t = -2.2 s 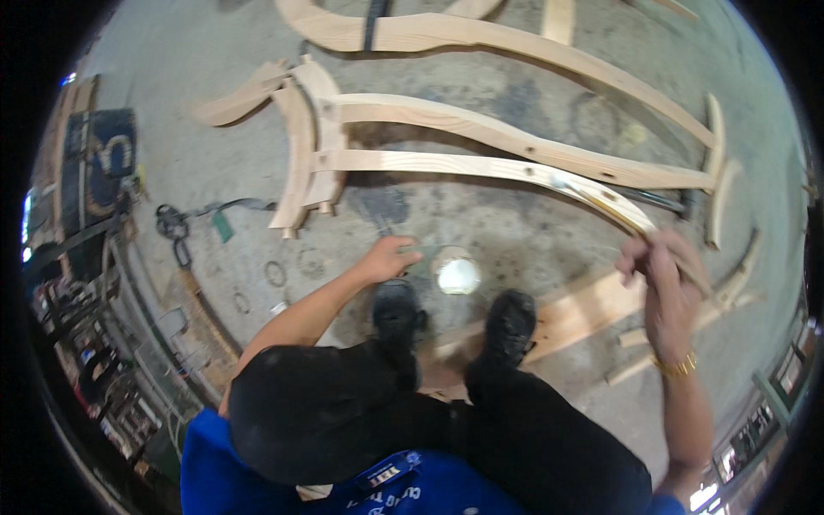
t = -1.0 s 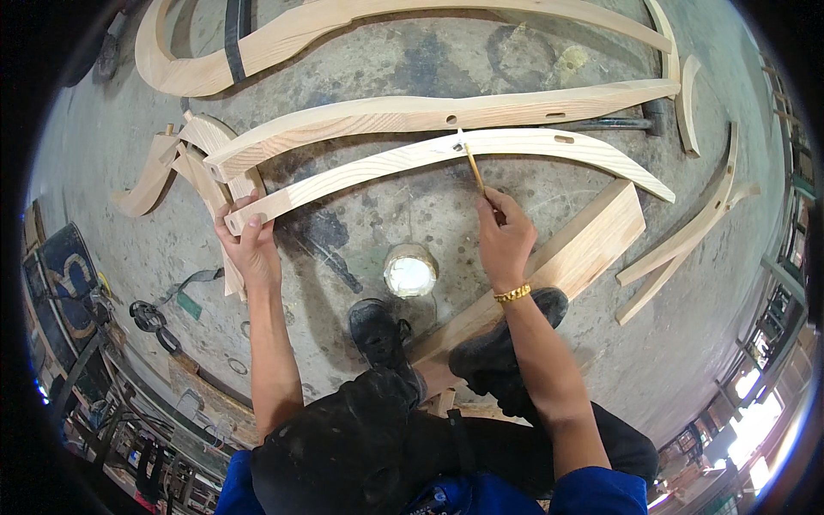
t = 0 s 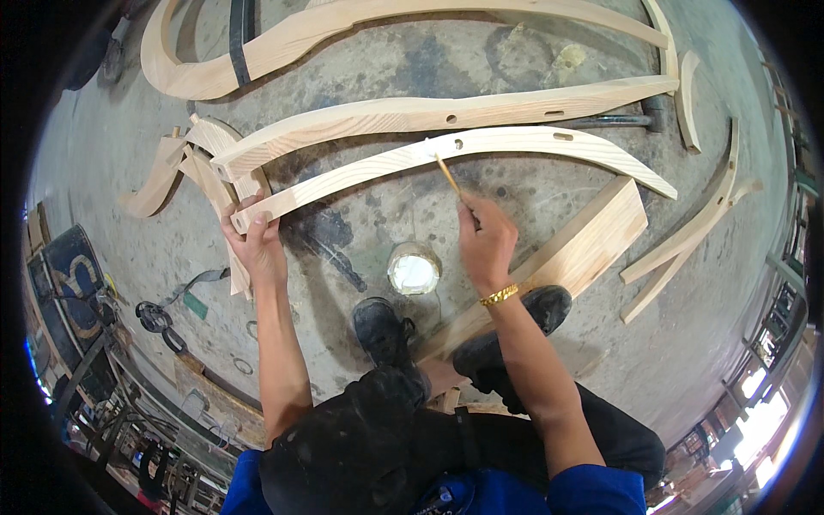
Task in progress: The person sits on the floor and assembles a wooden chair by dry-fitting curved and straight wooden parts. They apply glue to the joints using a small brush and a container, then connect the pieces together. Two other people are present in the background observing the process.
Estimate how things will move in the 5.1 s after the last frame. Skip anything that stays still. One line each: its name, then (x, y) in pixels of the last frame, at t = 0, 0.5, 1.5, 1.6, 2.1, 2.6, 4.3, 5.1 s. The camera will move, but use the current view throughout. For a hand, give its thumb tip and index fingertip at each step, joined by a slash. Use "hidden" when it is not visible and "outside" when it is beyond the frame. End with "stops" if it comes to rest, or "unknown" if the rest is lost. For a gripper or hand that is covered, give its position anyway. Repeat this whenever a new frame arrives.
small glue brush with wooden handle: (449, 176) (438, 185) (442, 183) (469, 177) (483, 140) (449, 149) (482, 174) (462, 189)
long curved wooden chair leg with holes: (434, 149) (433, 149) (433, 149) (431, 150) (408, 159) (384, 169) (437, 151) (435, 151)
left hand: (262, 213)/(234, 203) (262, 213)/(235, 201) (260, 214)/(235, 203) (260, 214)/(235, 204) (263, 211)/(238, 200) (271, 206)/(244, 198) (268, 211)/(241, 199) (406, 277)/(384, 245)
right hand: (464, 208)/(464, 198) (454, 215)/(456, 203) (460, 217)/(462, 207) (482, 205)/(485, 195) (520, 143)/(529, 146) (473, 146)/(484, 149) (503, 195)/(501, 192) (491, 201)/(488, 205)

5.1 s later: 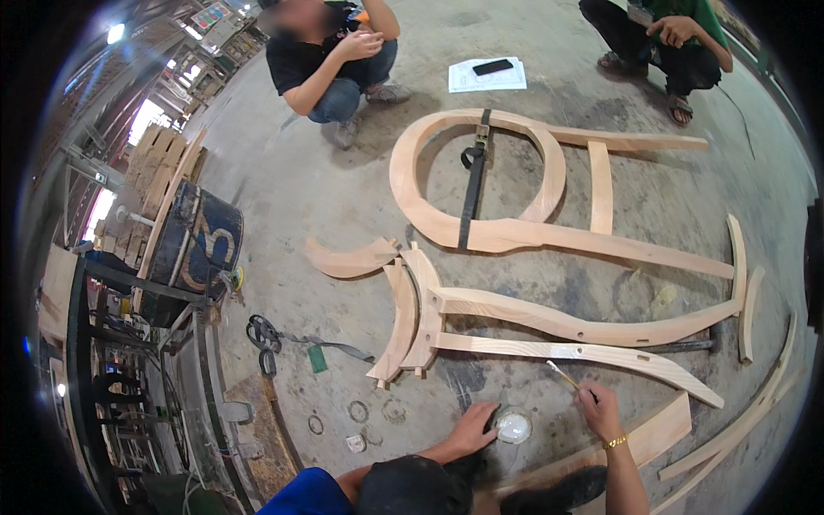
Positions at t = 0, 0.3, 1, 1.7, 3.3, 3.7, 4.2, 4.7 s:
small glue brush with wooden handle: (566, 379) (564, 380) (531, 424) (523, 435) (533, 435) (566, 393) (605, 398) (611, 428)
long curved wooden chair leg with holes: (564, 326) (564, 326) (564, 326) (564, 326) (564, 326) (569, 321) (599, 374) (603, 404)
left hand: (498, 428)/(495, 400) (495, 430)/(491, 397) (482, 424)/(490, 395) (484, 425)/(490, 396) (436, 314)/(434, 278) (432, 295)/(435, 272) (419, 374)/(408, 336) (427, 435)/(414, 390)
right hand: (581, 391)/(578, 393) (580, 392)/(577, 392) (546, 430)/(551, 430) (536, 439)/(542, 443) (541, 440)/(543, 440) (575, 407)/(568, 410) (611, 418)/(598, 424) (616, 448)/(612, 448)

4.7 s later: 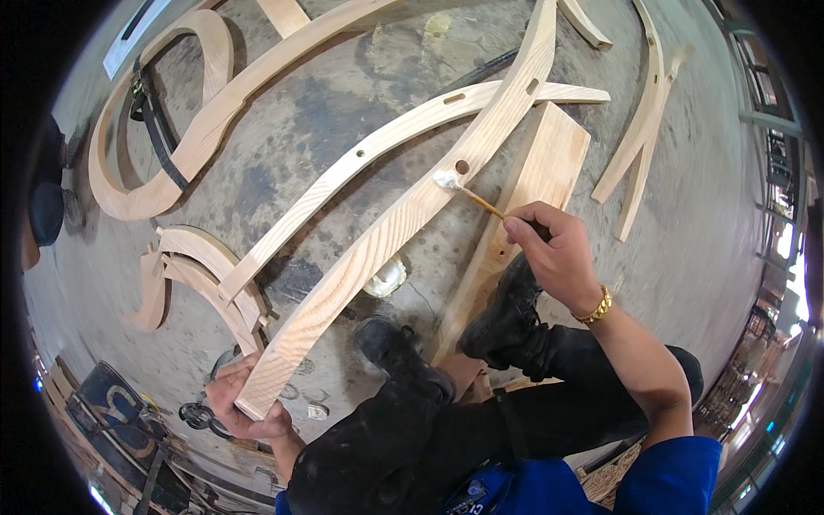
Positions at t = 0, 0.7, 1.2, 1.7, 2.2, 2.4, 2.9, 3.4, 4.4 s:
small glue brush with wooden handle: (483, 203) (499, 216) (506, 213) (484, 246) (541, 178) (533, 180) (524, 170) (533, 183) (537, 105)
long curved wooden chair leg with holes: (436, 189) (456, 198) (458, 200) (459, 201) (463, 199) (468, 200) (470, 197) (468, 196) (386, 218)
left hand: (281, 410)/(236, 375) (312, 431)/(259, 403) (313, 428)/(259, 398) (314, 430)/(260, 399) (328, 437)/(268, 409) (333, 436)/(272, 410) (334, 433)/(272, 410) (334, 432)/(270, 408) (243, 439)/(194, 400)
right hand: (512, 223)/(510, 224) (522, 237)/(530, 237) (525, 236)/(533, 236) (514, 261)/(522, 258) (599, 187)/(612, 189) (589, 188)/(597, 190) (582, 186)/(588, 184) (593, 191)/(601, 189) (584, 97)/(587, 100)

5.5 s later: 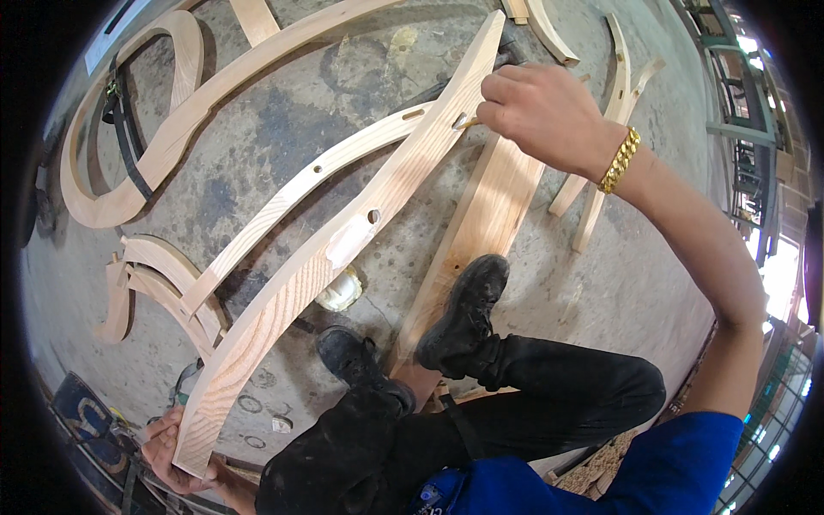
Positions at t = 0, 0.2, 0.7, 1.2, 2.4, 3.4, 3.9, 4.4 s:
small glue brush with wooden handle: (471, 122) (481, 109) (487, 98) (481, 118) (474, 150) (507, 212) (374, 212) (460, 238)
glue cup with handle: (340, 290) (340, 290) (340, 290) (340, 290) (340, 290) (340, 290) (366, 304) (392, 288)
long curved wooden chair leg with holes: (348, 238) (349, 236) (358, 226) (359, 233) (262, 177) (300, 136) stops
left hand: (221, 478)/(164, 432) (219, 473)/(162, 427) (207, 469)/(161, 425) (226, 470)/(164, 424) (123, 318)/(108, 304) (361, 307)/(337, 277) (343, 304)/(318, 279) (327, 289)/(326, 284)
right hand: (506, 115)/(512, 118) (512, 93)/(519, 98) (522, 88)/(529, 87) (512, 111)/(520, 114) (497, 162)/(500, 168) (541, 218)/(534, 214) (413, 210)/(405, 205) (499, 233)/(506, 225)

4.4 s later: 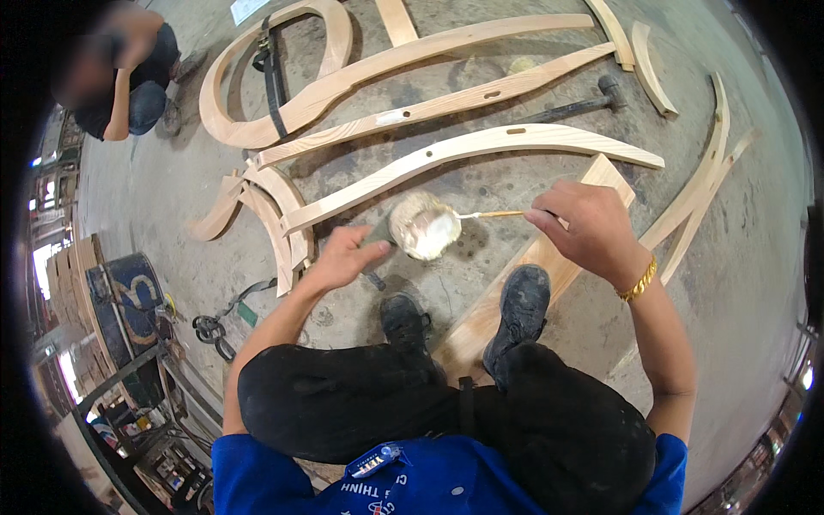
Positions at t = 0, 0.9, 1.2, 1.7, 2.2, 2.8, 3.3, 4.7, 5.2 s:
small glue brush with wooden handle: (502, 214) (471, 187) (491, 170) (466, 180) (456, 205) (505, 177) (472, 241) (519, 129) (515, 130)
glue cup with handle: (424, 225) (396, 141) (389, 133) (377, 129) (381, 131) (424, 142) (435, 251) (435, 244) (435, 244)
left hand: (389, 245)/(391, 243) (349, 190)/(359, 176) (347, 189)/(355, 176) (341, 191)/(348, 176) (363, 195)/(368, 178) (411, 196)/(415, 174) (430, 258)/(425, 256) (303, 219)/(296, 222) (302, 219)/(295, 221)
right hand: (537, 216)/(547, 211) (533, 197)/(542, 185) (544, 189)/(554, 181) (507, 198)/(521, 189) (487, 227)/(495, 224) (522, 196)/(533, 198) (498, 243)/(501, 242) (534, 123)/(539, 124) (513, 131)/(521, 132)

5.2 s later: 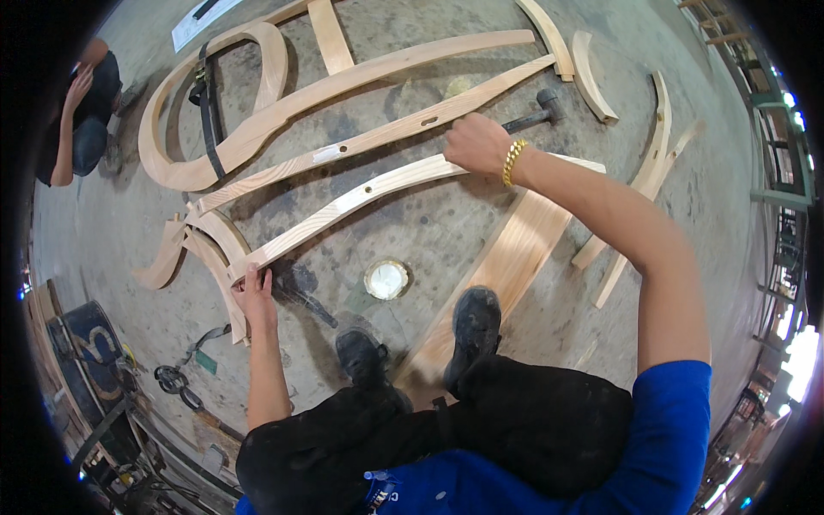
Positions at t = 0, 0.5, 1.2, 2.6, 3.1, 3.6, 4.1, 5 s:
small glue brush with wooden handle: (461, 155) (457, 158) (474, 155) (136, 398) (145, 387) (202, 430) (175, 447) (206, 448)
long curved wooden chair leg with holes: (353, 200) (354, 199) (352, 201) (261, 298) (256, 340) (250, 342) (262, 347) (270, 334)
left hand: (250, 264)/(243, 266) (251, 264)/(244, 267) (255, 264)/(247, 269) (213, 392)/(130, 345) (235, 425)/(147, 396) (239, 431)/(148, 404) (235, 436)/(147, 397) (239, 434)/(158, 392)
right hand: (459, 156)/(466, 156) (468, 149)/(477, 150) (495, 153)/(501, 150) (126, 431)/(110, 422) (170, 396)/(129, 454) (255, 454)/(198, 500) (203, 471)/(166, 497) (255, 482)/(187, 484)

